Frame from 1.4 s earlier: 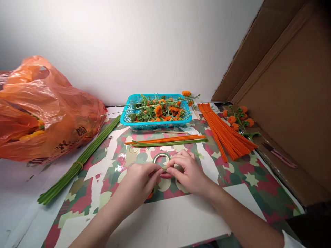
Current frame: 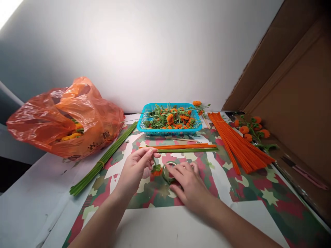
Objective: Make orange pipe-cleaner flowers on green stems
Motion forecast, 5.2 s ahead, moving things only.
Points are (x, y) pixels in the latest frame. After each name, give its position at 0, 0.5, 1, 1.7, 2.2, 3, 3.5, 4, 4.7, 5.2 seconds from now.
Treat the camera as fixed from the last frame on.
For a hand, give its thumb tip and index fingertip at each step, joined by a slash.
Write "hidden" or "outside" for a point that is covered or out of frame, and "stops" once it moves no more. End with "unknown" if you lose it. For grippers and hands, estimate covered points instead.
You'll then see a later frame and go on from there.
orange pipe-cleaner flower with green stem: (157, 170) (166, 172) (177, 172) (175, 169) (175, 168) (176, 169) (177, 174) (176, 177) (178, 175) (176, 173)
green floral tape roll: (170, 172) (179, 163) stops
left hand: (156, 150)/(157, 151) (155, 154)/(156, 161) (165, 176)/(175, 176) (172, 169)/(171, 167) (174, 172)/(175, 167) (173, 171)/(174, 169) (175, 174)/(178, 168) (174, 183)/(177, 171) (175, 173)/(178, 170) (177, 176)/(175, 171)
right hand: (172, 183)/(164, 167) (170, 186)/(169, 162) (174, 178)/(174, 167) (179, 174)/(179, 171) (179, 174)/(179, 178) (183, 172)/(184, 182) (183, 174)/(188, 186) (186, 174)/(177, 175) (178, 180)/(177, 170) (180, 175)/(176, 169)

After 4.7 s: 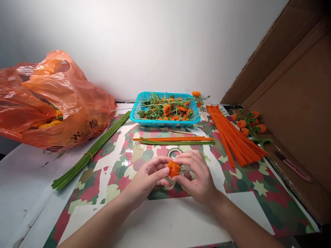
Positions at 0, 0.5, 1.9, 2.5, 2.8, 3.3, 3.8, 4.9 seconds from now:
orange pipe cleaner: hidden hidden hidden hidden hidden (155, 113) (157, 109) (154, 119)
orange pipe cleaner: hidden hidden hidden hidden hidden (155, 113) (157, 110) (155, 121)
orange pipe cleaner: (173, 139) (173, 139) (173, 139) (173, 139) (161, 140) (155, 112) (157, 107) (158, 108)
small bunch of green pipe cleaners: (177, 143) (177, 143) (177, 143) (177, 143) (170, 146) (171, 145) (191, 154) (173, 136)
left hand: (171, 167)/(174, 164) (173, 169)/(171, 164) (35, 88)/(31, 90) (153, 141)/(155, 141) (151, 144)/(154, 146) (151, 144)/(153, 146) (174, 148)/(177, 140) (165, 118)/(166, 124)
right hand: (174, 174)/(173, 164) (175, 169)/(172, 162) (178, 163)/(172, 153) (176, 146)/(173, 145) (168, 139)/(168, 138) (180, 119)/(177, 122) (184, 117)/(177, 116) (181, 121)/(172, 117)

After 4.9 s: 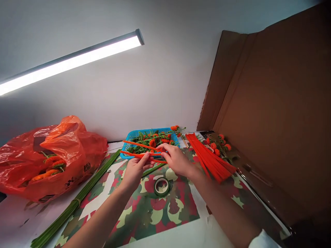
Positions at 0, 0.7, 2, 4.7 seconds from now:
orange pipe cleaner: (141, 155) (139, 167) (139, 124) (59, 211)
orange pipe cleaner: (142, 156) (140, 166) (147, 121) (185, 159)
orange pipe cleaner: (144, 146) (161, 133) (139, 170) (152, 168)
left hand: (150, 152)/(152, 157) (135, 165)/(139, 161) (132, 151)/(131, 154) (113, 162)/(113, 157)
right hand: (163, 153)/(155, 151) (177, 140)/(177, 143) (151, 165)/(148, 158) (171, 152)/(169, 151)

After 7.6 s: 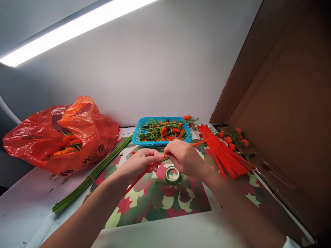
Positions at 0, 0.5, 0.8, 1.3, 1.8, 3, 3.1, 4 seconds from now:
orange pipe cleaner: (139, 178) (115, 173) (125, 171) (117, 173) (141, 176) (121, 178) (121, 179) (161, 155)
orange pipe cleaner: (202, 142) (209, 154) (200, 144) (208, 152) (199, 133) (207, 155) (207, 155) (198, 140)
left hand: (167, 156)/(161, 166) (163, 156)/(165, 156) (166, 157)/(163, 167) (166, 160)/(167, 162) (165, 157)/(161, 163) (160, 156)/(164, 158) (161, 157)/(164, 158) (161, 157)/(163, 162)

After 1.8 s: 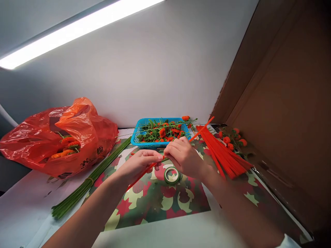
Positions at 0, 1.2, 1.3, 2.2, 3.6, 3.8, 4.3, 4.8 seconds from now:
orange pipe cleaner: (140, 177) (120, 179) (120, 180) (160, 156) (110, 149) (119, 150) (119, 178) (115, 183)
orange pipe cleaner: (198, 134) (205, 155) (206, 155) (197, 141) (217, 157) (213, 155) (208, 150) (205, 145)
left hand: (164, 157)/(160, 164) (159, 157)/(163, 158) (160, 157)/(163, 159) (160, 158)/(162, 162) (165, 164)/(163, 166) (165, 163)/(164, 165) (168, 163)/(165, 166) (164, 163)/(165, 166)
right hand: (168, 152)/(166, 159) (168, 157)/(165, 158) (169, 157)/(166, 158) (169, 153)/(166, 158) (175, 167)/(180, 174) (172, 165)/(178, 173) (173, 162)/(179, 171) (171, 163)/(171, 167)

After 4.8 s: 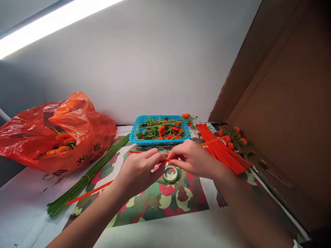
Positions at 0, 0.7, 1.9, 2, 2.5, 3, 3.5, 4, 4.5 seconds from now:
orange pipe cleaner: (112, 182) (90, 202) (87, 195) (161, 165) (171, 153) (188, 152) (187, 151) (167, 150) (164, 144)
orange pipe cleaner: (205, 143) (174, 159) (215, 156) (231, 148) (243, 158) (247, 155) (241, 155) (232, 152) (233, 152)
left hand: (163, 162)/(163, 164) (166, 163)/(165, 168) (163, 172)/(159, 178) (158, 165)/(153, 177) (164, 154)/(158, 164) (159, 153)/(164, 149) (158, 153)/(158, 155) (161, 150)/(160, 154) (163, 151)/(164, 149)
right hand: (170, 162)/(170, 165) (172, 162)/(176, 172) (177, 168)/(187, 171) (191, 159)/(200, 164) (175, 157)/(171, 148) (168, 151)/(172, 159) (169, 150)/(170, 157) (170, 152)/(171, 158) (167, 146)/(168, 157)

